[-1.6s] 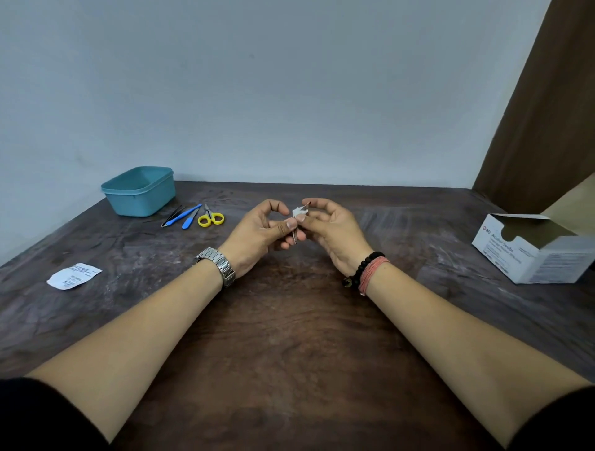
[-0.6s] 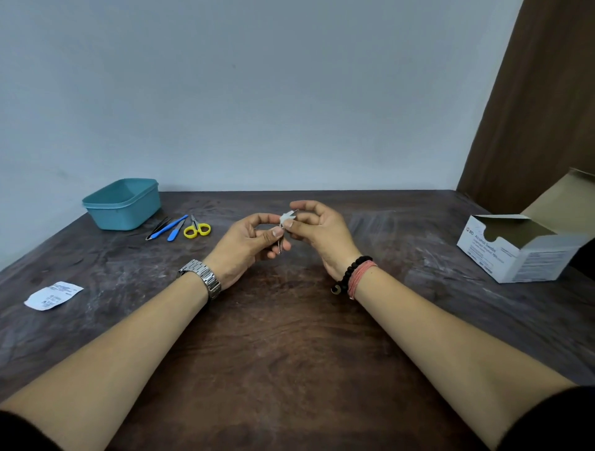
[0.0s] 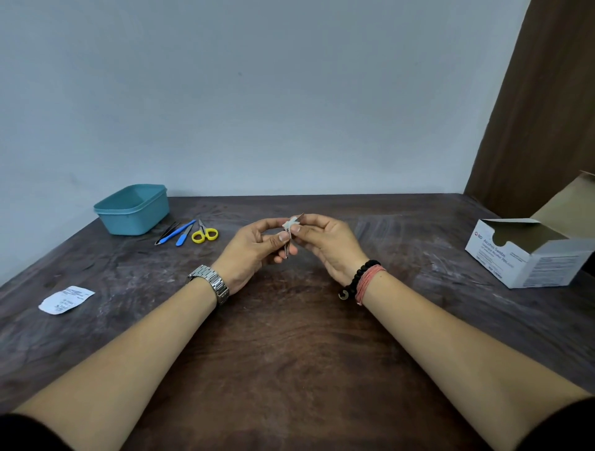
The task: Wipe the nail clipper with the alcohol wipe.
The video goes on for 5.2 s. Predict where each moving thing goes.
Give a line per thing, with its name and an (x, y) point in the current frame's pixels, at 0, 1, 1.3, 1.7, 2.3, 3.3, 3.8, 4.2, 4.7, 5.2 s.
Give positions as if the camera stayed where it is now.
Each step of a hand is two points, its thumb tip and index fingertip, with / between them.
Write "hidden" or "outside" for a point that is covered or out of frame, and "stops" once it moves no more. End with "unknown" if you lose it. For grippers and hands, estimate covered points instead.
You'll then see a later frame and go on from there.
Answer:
silver nail clipper: (289, 236) (277, 234) (278, 233) (282, 241) (280, 243) (277, 239) (276, 250) (279, 246) stops
white alcohol wipe: (292, 226) (299, 228) (287, 238) (286, 239) (283, 243) stops
left hand: (288, 234)/(293, 224) (279, 230)/(282, 224) (280, 232)/(278, 226) (278, 230)/(273, 229) (280, 229)/(271, 234) (282, 231)/(278, 236) (281, 233)/(282, 233) (277, 232)/(276, 228) stops
right hand: (292, 229)/(291, 221) (300, 229)/(301, 225) (285, 240)/(286, 235) (283, 240)/(283, 237) (280, 238)/(279, 247) (281, 243)/(280, 250) (282, 248)/(282, 254) (283, 240)/(276, 245) (284, 237)/(274, 243) (282, 240)/(274, 249)

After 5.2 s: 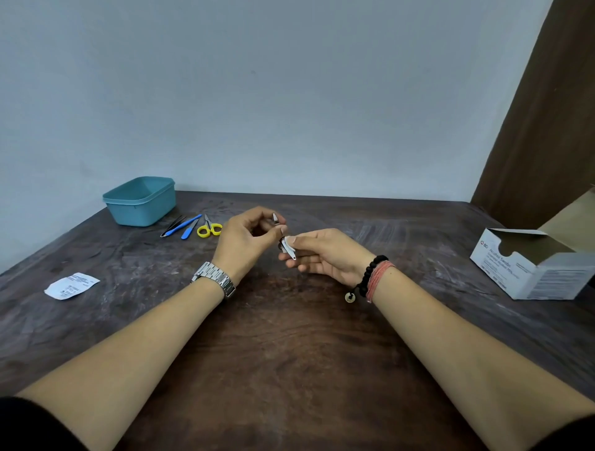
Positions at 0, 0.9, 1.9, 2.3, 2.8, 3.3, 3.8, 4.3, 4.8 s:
white alcohol wipe: (289, 242) (297, 244) (301, 236) (294, 243) (298, 242) (300, 236) (307, 229) (296, 238) (295, 241)
right hand: (287, 237)/(278, 246) (294, 241)/(290, 248) (302, 235)/(299, 237) (293, 241)/(292, 244) (295, 239)/(294, 249) (297, 232)/(297, 246) (304, 228)/(302, 236) (295, 238)/(295, 237) (293, 241)/(291, 240)

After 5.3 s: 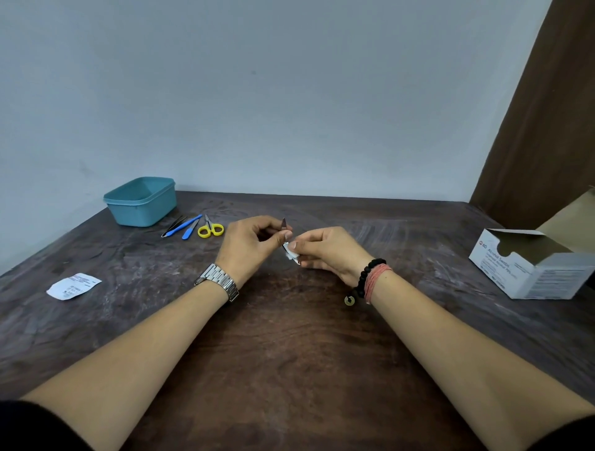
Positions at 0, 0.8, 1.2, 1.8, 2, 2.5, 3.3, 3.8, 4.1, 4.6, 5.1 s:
silver nail clipper: (288, 246) (289, 242) (301, 238) (297, 234) (298, 234) (294, 234) (284, 237) (291, 240) (288, 232) (286, 232) (281, 226)
white alcohol wipe: (292, 250) (288, 244) (298, 230) (300, 231) (306, 228) (299, 236) (298, 236) (300, 234) (297, 232) (293, 236) (290, 237)
left hand: (288, 233)/(290, 228) (283, 229)/(279, 228) (291, 235)/(287, 233) (285, 231)/(283, 229) (289, 233)/(288, 229) (284, 232)/(283, 228) (280, 235)/(292, 219) (283, 236)/(297, 221) (287, 237)/(296, 224) (283, 233)/(289, 220) (280, 225)/(281, 216)
right hand: (288, 247)/(287, 246) (289, 241)/(293, 233) (297, 230)/(304, 223) (302, 234)/(307, 225) (307, 230)/(313, 222) (298, 235)/(293, 231) (294, 240)/(297, 234) (297, 237)/(299, 233) (295, 231)/(296, 230) (292, 234)/(291, 232) (290, 234)/(289, 232)

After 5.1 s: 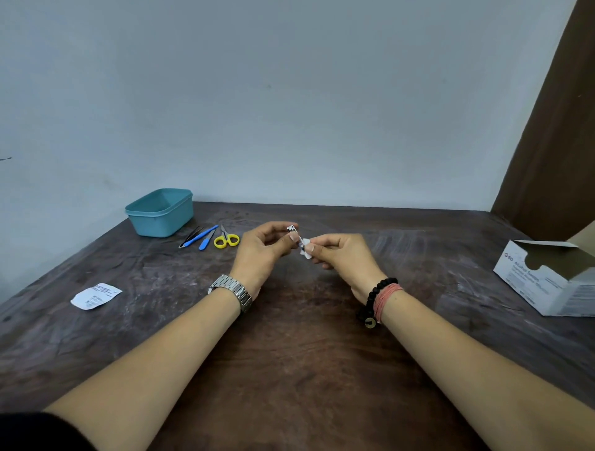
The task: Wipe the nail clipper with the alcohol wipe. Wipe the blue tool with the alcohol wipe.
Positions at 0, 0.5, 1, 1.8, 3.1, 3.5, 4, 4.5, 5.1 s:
silver nail clipper: (297, 237) (163, 178) hidden hidden hidden hidden hidden hidden hidden
white alcohol wipe: (306, 248) (302, 245) (297, 251) (297, 254) (316, 235) (319, 235) (316, 236) (324, 227) (325, 230)
long blue cuticle tool: (199, 236) (199, 236) (199, 236) (199, 236) (307, 245) (311, 247) stops
left hand: (296, 237)/(297, 228) (165, 172)/(166, 166) (162, 208)/(156, 206) (205, 229)/(201, 232) (296, 249)/(290, 246) (299, 250)/(292, 247) (301, 253)/(295, 243) (296, 249)/(294, 243) (301, 255)/(293, 240)
right hand: (306, 245)/(305, 243) (306, 244)/(304, 240) (300, 250)/(297, 244) (299, 253)/(296, 248) (312, 238)/(310, 228) (314, 237)/(318, 226) (314, 237)/(317, 227) (319, 229)/(325, 219) (321, 230)/(326, 222)

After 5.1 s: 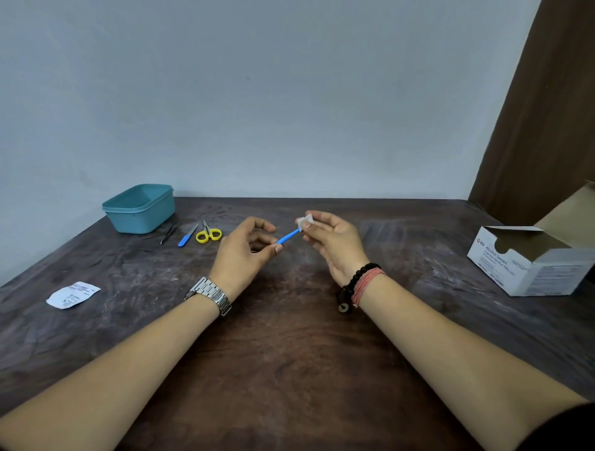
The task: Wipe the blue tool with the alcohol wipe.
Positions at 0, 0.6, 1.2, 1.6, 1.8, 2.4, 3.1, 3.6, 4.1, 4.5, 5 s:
white alcohol wipe: (304, 221) (298, 225) (300, 221) (296, 228) (297, 228) (279, 252) (291, 229) (295, 228) (296, 217) (307, 214) (308, 214)
long blue cuticle tool: (291, 234) (297, 228) (299, 225) (301, 225) (303, 227) (288, 254) (292, 233) (294, 230) (293, 230) (300, 237) (300, 239)
left hand: (281, 247)/(273, 232) (274, 241)/(275, 239) (277, 242)/(279, 245) (283, 244)/(284, 248) (281, 240)/(282, 245) (272, 233)/(271, 223) (291, 250)/(285, 231) (289, 252)/(289, 239) (288, 252)/(289, 245) (293, 260)/(293, 252) (292, 262)/(292, 255)
right hand: (300, 222)/(305, 214) (296, 226)/(299, 219) (299, 221)/(299, 214) (295, 225)/(296, 213) (294, 226)/(295, 215) (277, 249)/(279, 236) (292, 232)/(294, 219) (301, 230)/(297, 215) (304, 224)/(301, 210) (307, 217)/(312, 205) (304, 222)/(307, 209)

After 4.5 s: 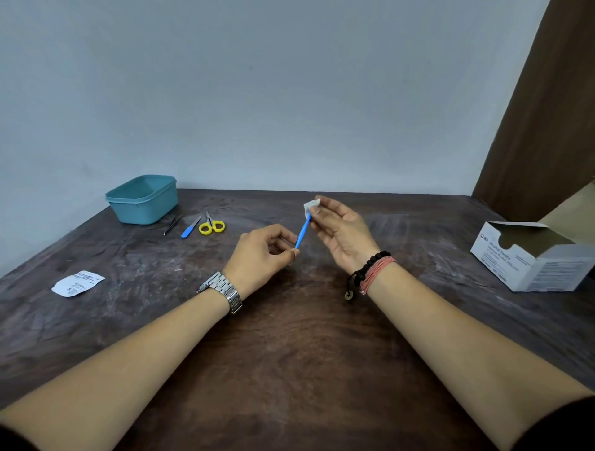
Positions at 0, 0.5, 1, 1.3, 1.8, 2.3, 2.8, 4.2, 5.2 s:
white alcohol wipe: (311, 206) (312, 207) (333, 195) (301, 211) (303, 213) (293, 226) (301, 212) (313, 205) (291, 224)
long blue cuticle tool: (304, 230) (304, 232) (305, 229) (300, 226) (299, 226) (295, 224) (296, 223) (301, 226) (294, 220)
left hand: (296, 253)/(297, 244) (295, 255)/(295, 247) (295, 254)/(296, 246) (291, 251)/(294, 245) (289, 247)/(290, 245) (287, 245)/(289, 243) (285, 243)/(293, 241) (288, 244)/(299, 240) (284, 239)/(293, 245)
right hand: (311, 209)/(316, 198) (308, 215)/(311, 202) (328, 201)/(330, 197) (307, 219)/(303, 210) (309, 217)/(305, 211) (299, 228)/(293, 225) (307, 217)/(299, 211) (312, 206)/(308, 208) (289, 228)/(286, 228)

